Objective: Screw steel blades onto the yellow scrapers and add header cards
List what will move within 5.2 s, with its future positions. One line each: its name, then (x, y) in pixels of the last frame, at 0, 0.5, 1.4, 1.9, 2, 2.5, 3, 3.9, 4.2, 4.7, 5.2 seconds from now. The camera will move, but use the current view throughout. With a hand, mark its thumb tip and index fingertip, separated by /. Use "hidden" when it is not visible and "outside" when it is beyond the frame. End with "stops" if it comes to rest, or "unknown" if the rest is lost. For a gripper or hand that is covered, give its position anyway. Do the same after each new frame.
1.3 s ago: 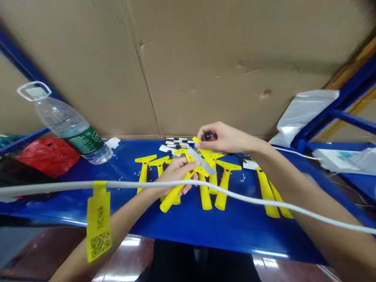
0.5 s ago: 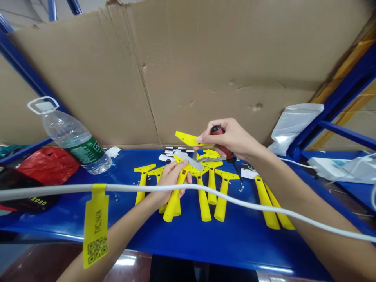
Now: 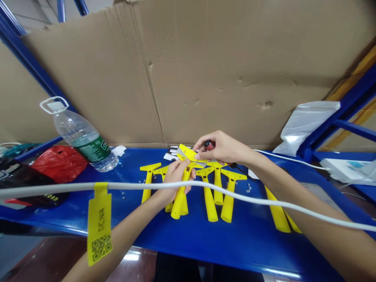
yellow scraper handle: (183, 188) (182, 191) (184, 189) (185, 190) (184, 190) (185, 189) (185, 189) (185, 189) (184, 189) (190, 182) (197, 191)
steel scraper blade: (182, 157) hidden hidden hidden hidden (203, 162) (204, 162) (202, 161) (200, 156) (198, 146) (197, 149)
yellow clamp plate: (190, 154) (191, 159) (195, 161) (197, 163) (197, 163) (198, 165) (198, 164) (197, 163) (196, 163) (203, 159) (202, 160)
red and black screwdriver: (210, 146) (209, 149) (209, 149) (210, 149) (210, 150) (210, 150) (212, 149) (211, 149) (211, 150) (226, 147) (232, 158)
left hand: (194, 159)/(190, 166) (199, 165)/(193, 172) (200, 161)/(197, 168) (200, 163)/(197, 171) (200, 163)/(197, 171) (200, 165)/(196, 172) (201, 165)/(198, 173) (201, 164)/(199, 171) (199, 164)/(198, 167) (165, 172)/(169, 168) (130, 186)/(125, 187)
right hand: (195, 156)/(195, 153) (197, 159)/(198, 159) (197, 160)/(197, 160) (199, 160)/(200, 161) (200, 160)/(201, 162) (199, 161)/(199, 162) (199, 161)/(201, 161) (196, 160)/(199, 162) (194, 163)/(196, 163) (198, 158)/(202, 156) (198, 158)/(202, 156)

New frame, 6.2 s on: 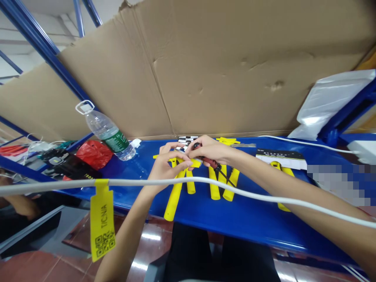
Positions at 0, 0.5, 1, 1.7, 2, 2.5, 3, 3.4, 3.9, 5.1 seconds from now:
yellow scraper handle: (177, 189) (175, 189) (176, 191) (180, 191) (186, 175) (198, 168) (204, 185) (205, 187) (200, 184) (162, 178)
steel scraper blade: hidden hidden hidden hidden (190, 139) (198, 130) (195, 147) hidden hidden (160, 146)
yellow clamp plate: (187, 159) (188, 158) (190, 159) (191, 159) (195, 147) (204, 138) (200, 153) (203, 155) (202, 153) (161, 151)
red and black screwdriver: (211, 162) (211, 160) (212, 159) (214, 157) (220, 147) (231, 139) (227, 149) (227, 151) (225, 149) (219, 138)
left hand: (192, 160)/(190, 162) (193, 161)/(195, 162) (187, 165)/(195, 163) (195, 169)/(200, 166) (148, 161)/(148, 157) (146, 174)/(139, 177) (154, 158)/(152, 161) (192, 152)/(190, 155) (188, 147)/(186, 141) (165, 166)/(157, 159)
right hand: (187, 159)/(186, 159) (189, 156)/(189, 157) (192, 156)/(194, 156) (190, 156)/(191, 156) (193, 144)/(194, 144) (198, 135)/(201, 134) (196, 150)/(198, 150) (195, 154)/(197, 153) (195, 148)/(197, 149) (194, 109)/(207, 123)

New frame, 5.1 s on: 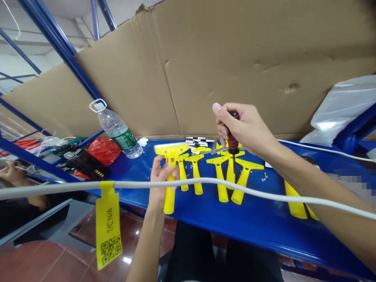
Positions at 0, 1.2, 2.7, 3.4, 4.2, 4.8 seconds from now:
yellow scraper handle: (171, 177) (126, 189) hidden (189, 160) stops
steel scraper blade: (170, 145) (121, 168) hidden hidden hidden hidden
yellow clamp plate: (172, 150) (121, 172) hidden (201, 142) stops
red and black screwdriver: (233, 139) (159, 148) (235, 95) (222, 107) stops
left hand: (175, 165)/(166, 158) (123, 184)/(117, 178) unknown
right hand: (208, 109)/(220, 124) (155, 135)/(162, 136) (235, 61)/(251, 67) (217, 84)/(231, 84) (216, 85)/(231, 86) (214, 86)/(230, 87)

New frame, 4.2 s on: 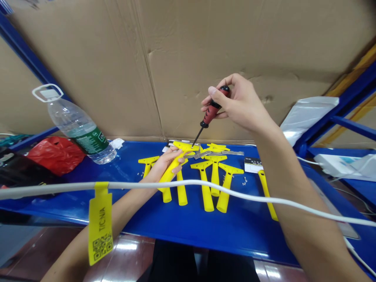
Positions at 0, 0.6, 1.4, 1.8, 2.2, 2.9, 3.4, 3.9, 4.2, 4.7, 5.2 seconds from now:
red and black screwdriver: (211, 111) (211, 112) (208, 114) (208, 112) (207, 114) (205, 115) (207, 113) (206, 114) (202, 117) (199, 117) (202, 115)
right hand: (206, 87)/(221, 90) (204, 86)/(220, 90) (199, 92)/(214, 92) (199, 89)/(212, 90) (198, 92)/(210, 92) (195, 95)/(209, 95) (197, 95)/(210, 94) (197, 96)/(207, 99) (189, 105)/(199, 107) (188, 126)/(194, 108) (191, 125)/(198, 105)

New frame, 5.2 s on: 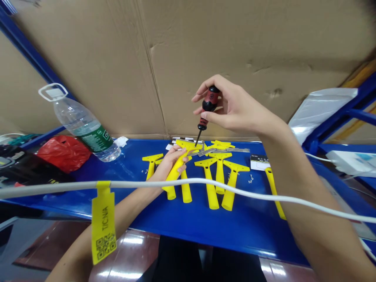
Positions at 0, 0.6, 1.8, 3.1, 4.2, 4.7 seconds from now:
right hand: (196, 121)/(202, 100) (196, 120)/(204, 101) (194, 123)/(194, 91) (196, 128)/(199, 104) (195, 122)/(200, 101) (194, 118)/(200, 98)

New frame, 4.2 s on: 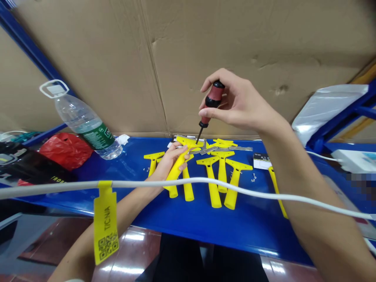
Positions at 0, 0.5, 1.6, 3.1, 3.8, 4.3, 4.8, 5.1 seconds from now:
yellow scraper handle: (178, 163) (178, 163) (179, 164) (177, 162) (176, 161) (143, 138) (123, 136) (112, 135)
steel scraper blade: hidden hidden hidden hidden hidden (145, 109) (121, 109) (108, 108)
yellow clamp plate: (190, 142) (190, 142) (191, 143) (187, 141) (187, 141) (145, 114) (121, 114) (109, 113)
red and black screwdriver: (210, 107) (210, 105) (207, 110) (208, 110) (205, 110) (205, 87) (148, 159) (146, 167)
left hand: (189, 146)/(185, 147) (190, 146)/(185, 146) (190, 148)/(185, 149) (186, 145)/(180, 144) (185, 145)/(180, 143) (144, 121)/(138, 121) unknown
right hand: (199, 119)/(204, 97) (197, 114)/(204, 94) (199, 121)/(202, 103) (200, 127)/(204, 107) (196, 127)/(204, 108) (187, 97)/(209, 82) (148, 162)/(155, 152) (143, 172)/(149, 164)

